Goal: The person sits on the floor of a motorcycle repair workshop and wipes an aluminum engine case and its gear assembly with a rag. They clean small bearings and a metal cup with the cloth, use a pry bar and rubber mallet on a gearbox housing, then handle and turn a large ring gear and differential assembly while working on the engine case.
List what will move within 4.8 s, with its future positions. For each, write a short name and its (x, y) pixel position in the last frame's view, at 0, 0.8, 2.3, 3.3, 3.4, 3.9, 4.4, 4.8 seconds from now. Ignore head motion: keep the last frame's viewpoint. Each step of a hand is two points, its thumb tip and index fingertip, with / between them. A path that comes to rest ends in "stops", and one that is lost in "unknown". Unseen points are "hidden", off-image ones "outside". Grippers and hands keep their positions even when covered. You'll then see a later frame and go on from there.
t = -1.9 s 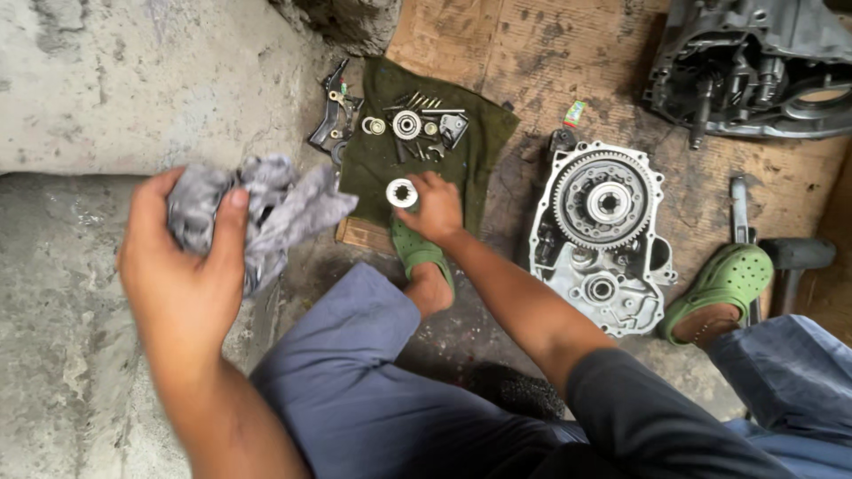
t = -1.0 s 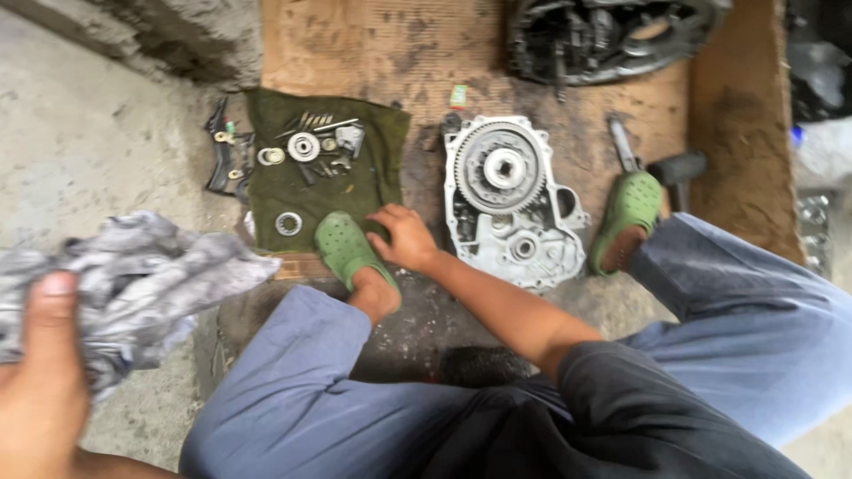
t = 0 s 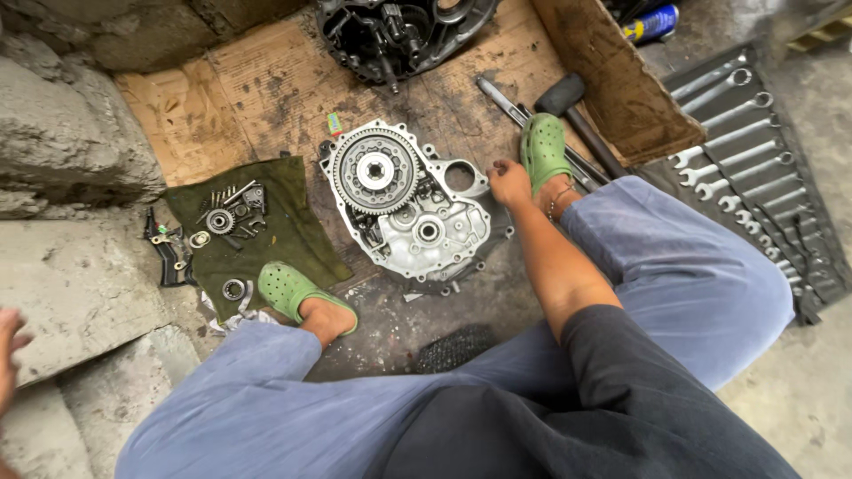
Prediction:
silver aluminum engine case: (413, 210) (410, 226) (370, 231) (382, 226) (388, 224) (381, 220) stops
ring gear and differential assembly: (375, 170) (378, 189) (306, 184) (320, 192) (324, 189) (325, 186) (325, 183) (335, 180)
left hand: (18, 311)/(21, 311) (339, 223)/(346, 231) (345, 204)/(328, 212) (348, 199)/(362, 217) (357, 203)/(375, 219) (337, 200)/(358, 207) (348, 201)/(352, 205) (352, 198)/(355, 206)
right hand: (483, 165)/(493, 158) (465, 191)/(467, 173) (396, 195)/(379, 205) (380, 194)/(366, 197) (393, 194)/(378, 201) (385, 170)/(368, 184) (387, 175)/(361, 187) (422, 150)/(423, 153)

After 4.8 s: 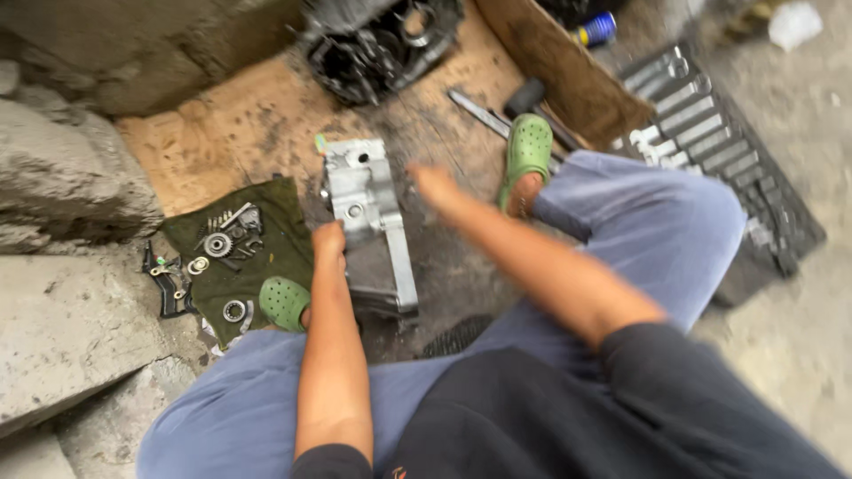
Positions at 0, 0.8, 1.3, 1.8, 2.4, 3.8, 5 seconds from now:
silver aluminum engine case: (369, 226) (341, 269) (331, 288) (365, 222) stops
thin steel pry bar: hidden (563, 179) (539, 219) (516, 259) (472, 256) (473, 201) (472, 211)
black rubber mallet: (524, 98) (524, 98) hidden hidden hidden (539, 105) (615, 193)
left hand: (344, 208)/(347, 215) (308, 264)/(315, 278) (281, 281)/(286, 289) (298, 209)/(287, 214) (439, 236)/(438, 210) (511, 191)/(486, 198) (512, 201)/(489, 205)
right hand: (403, 150)/(405, 156) (542, 175)/(547, 164) unknown

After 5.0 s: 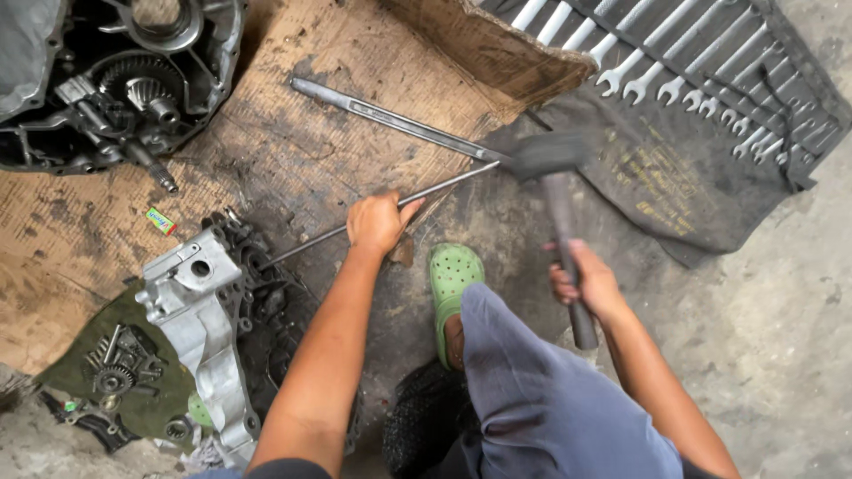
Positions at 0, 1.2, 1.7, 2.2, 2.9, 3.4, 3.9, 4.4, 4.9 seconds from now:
silver aluminum engine case: (220, 339) (220, 339) (220, 339) (220, 339) (220, 339) (220, 339) (220, 339) (237, 342) (302, 293)
thin steel pry bar: (381, 214) (385, 223) (399, 228) (410, 182) (414, 180) (409, 154) (401, 153) stops
black rubber mallet: (551, 154) (524, 162) (618, 228) (441, 81) (428, 89) stops
left hand: (421, 202)/(395, 210) (424, 218)/(399, 223) (434, 227)/(411, 229) (426, 193)/(403, 190) (463, 232)/(460, 202) (332, 218)/(302, 193) (193, 386)/(177, 380) (215, 350)/(236, 328) (314, 300)/(311, 295)
right hand: (594, 239)/(564, 247) (578, 251)/(568, 252) (616, 241)/(610, 250) (513, 158)/(525, 127) (468, 227)/(477, 216) (462, 189)/(467, 167) (270, 149)/(263, 111) (247, 373)/(263, 326) (372, 263)/(397, 235)

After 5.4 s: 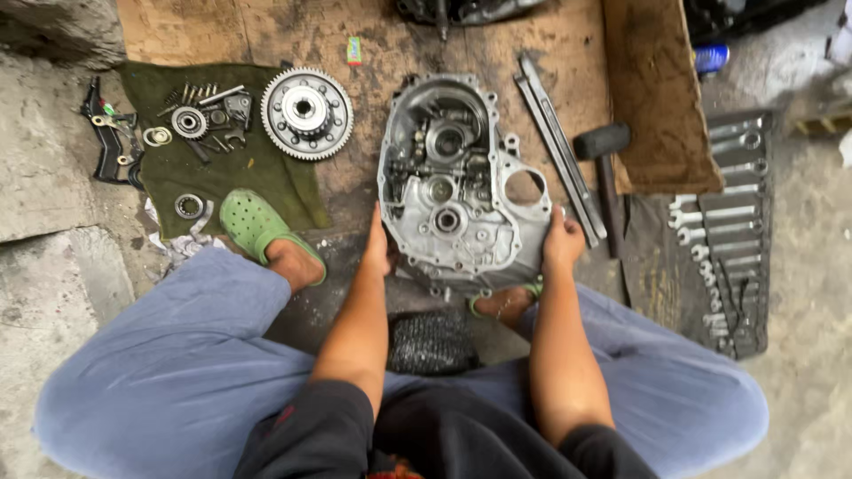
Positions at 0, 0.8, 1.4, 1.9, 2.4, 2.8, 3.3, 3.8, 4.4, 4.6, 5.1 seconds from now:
silver aluminum engine case: (455, 189) (432, 166) (439, 164) (435, 169) (435, 165) (435, 162) stops
left hand: (376, 191)/(401, 204) (351, 186)/(376, 186) (363, 185)/(396, 196) (365, 186)/(369, 202) (380, 181)/(377, 195) (389, 180)/(378, 192) (51, 82)/(14, 74) (166, 240)/(148, 235) (193, 96)/(168, 74) (209, 119)/(181, 88) (226, 101)/(195, 58)
right hand: (558, 193)/(556, 212) (530, 167)/(522, 181) (530, 156)/(525, 173) (526, 162)/(520, 174) (530, 152)/(525, 167) (513, 125)/(515, 125) (474, 158)/(488, 145) (487, 150)/(495, 155) (477, 135)/(482, 142) (504, 132)/(504, 135) (509, 143)/(508, 142)

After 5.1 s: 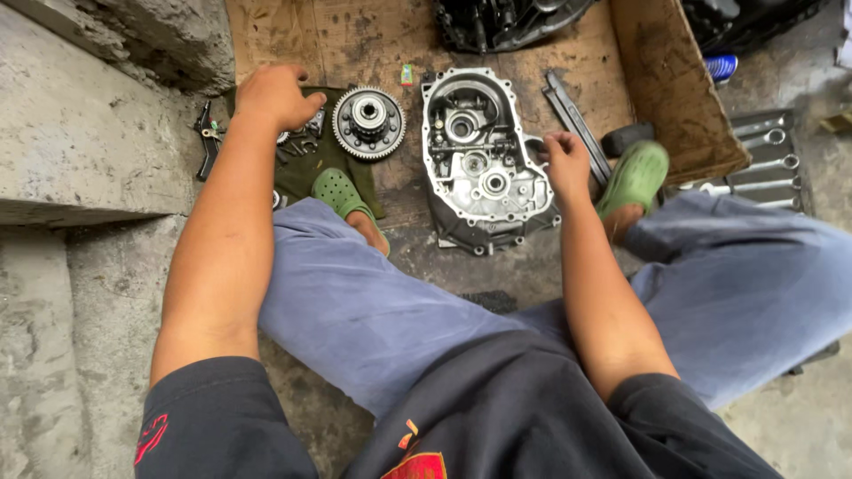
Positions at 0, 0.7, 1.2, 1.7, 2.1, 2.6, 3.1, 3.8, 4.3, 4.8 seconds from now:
ring gear and differential assembly: (369, 121) (370, 124) (367, 138) (366, 140) (396, 149) (444, 167) (517, 115) (525, 152) (517, 149) (499, 96)
left hand: (324, 101)/(303, 73) (374, 149)/(351, 108) (384, 155)/(356, 121) (376, 156)/(353, 116) (402, 158)/(380, 103) (439, 180)/(422, 127) (494, 136)/(478, 64) (503, 159)/(494, 104) (491, 161)/(486, 109) (450, 109)/(459, 64)
right hand: (545, 130)/(544, 130) (520, 143)/(517, 145) (525, 149)/(520, 150) (526, 135)/(522, 136) (450, 136)/(412, 142) (449, 136)/(422, 133) (571, 79)/(523, 81) (561, 132)/(531, 133) (561, 119)/(514, 127) (577, 100)/(539, 98)

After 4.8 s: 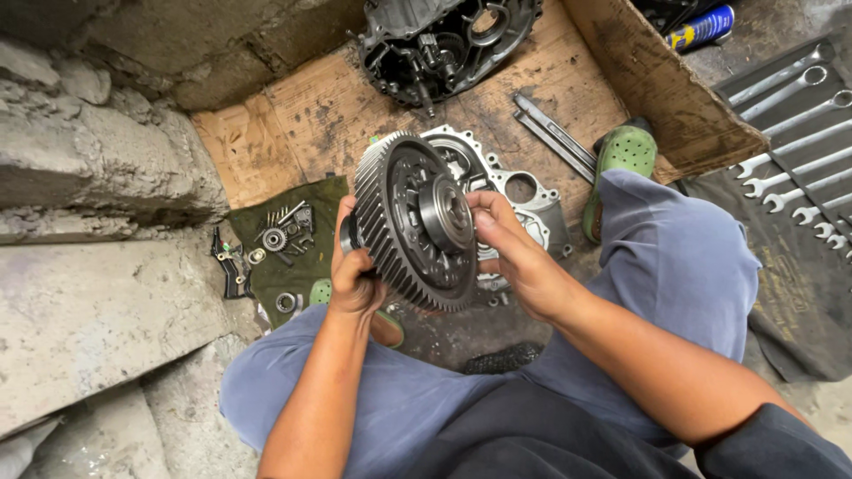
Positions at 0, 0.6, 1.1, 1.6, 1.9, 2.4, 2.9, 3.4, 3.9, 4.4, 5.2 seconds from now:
ring gear and differential assembly: (415, 221) (423, 238) (410, 234) (404, 227) (407, 226) (407, 226) (426, 221) (464, 231) (447, 228) (473, 223) (481, 223)
left hand: (369, 253)/(372, 197) (392, 272)/(378, 196) (346, 248)/(376, 196) (348, 236)/(382, 193) (348, 241)/(380, 199) (345, 244)/(373, 205) (385, 248)/(382, 185) (435, 261)/(410, 208) (426, 249)/(389, 202) (328, 308)/(392, 206) (317, 329)/(408, 236)
right hand: (485, 216)/(458, 205) (477, 229)/(464, 194) (497, 259)/(471, 210) (495, 263)/(468, 208) (492, 264)/(469, 204) (482, 263)/(467, 200) (501, 207)/(465, 190) (492, 201)/(461, 204) (474, 195)/(434, 198) (492, 184)/(457, 186) (504, 178)/(466, 181)

